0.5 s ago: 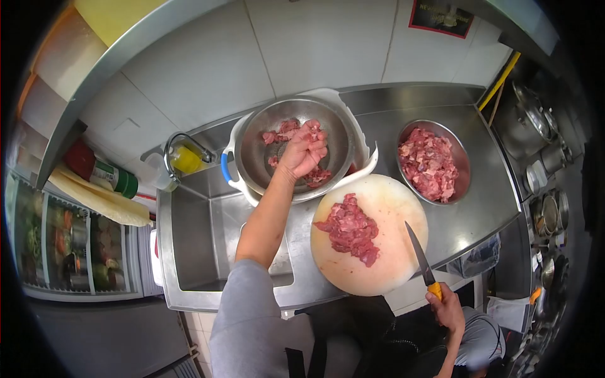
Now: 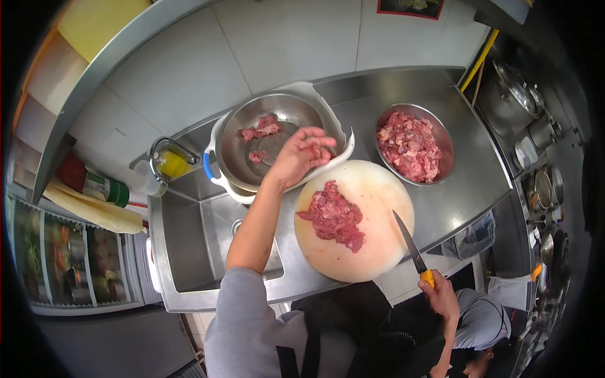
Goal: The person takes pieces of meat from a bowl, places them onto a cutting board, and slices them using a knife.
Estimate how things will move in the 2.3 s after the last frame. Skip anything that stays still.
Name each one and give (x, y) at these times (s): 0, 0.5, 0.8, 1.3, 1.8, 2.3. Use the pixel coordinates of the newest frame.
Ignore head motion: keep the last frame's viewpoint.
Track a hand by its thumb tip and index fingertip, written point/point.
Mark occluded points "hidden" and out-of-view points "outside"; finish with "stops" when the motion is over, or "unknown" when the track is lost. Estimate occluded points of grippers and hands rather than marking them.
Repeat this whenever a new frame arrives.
knife with yellow handle: (415, 253) (416, 253) (407, 255) (404, 248) stops
piece of raw meat: (319, 154) (293, 163) (294, 151) (284, 154) (288, 154) (283, 136)
left hand: (317, 151)/(319, 129) (291, 154)/(293, 147) (299, 154)/(297, 151) (273, 139)/(267, 137) (289, 160)/(290, 156) (280, 133)/(283, 126)
right hand: (420, 283)/(426, 282) (421, 284)/(427, 281) (415, 285)/(421, 282) (411, 281)/(417, 275) stops

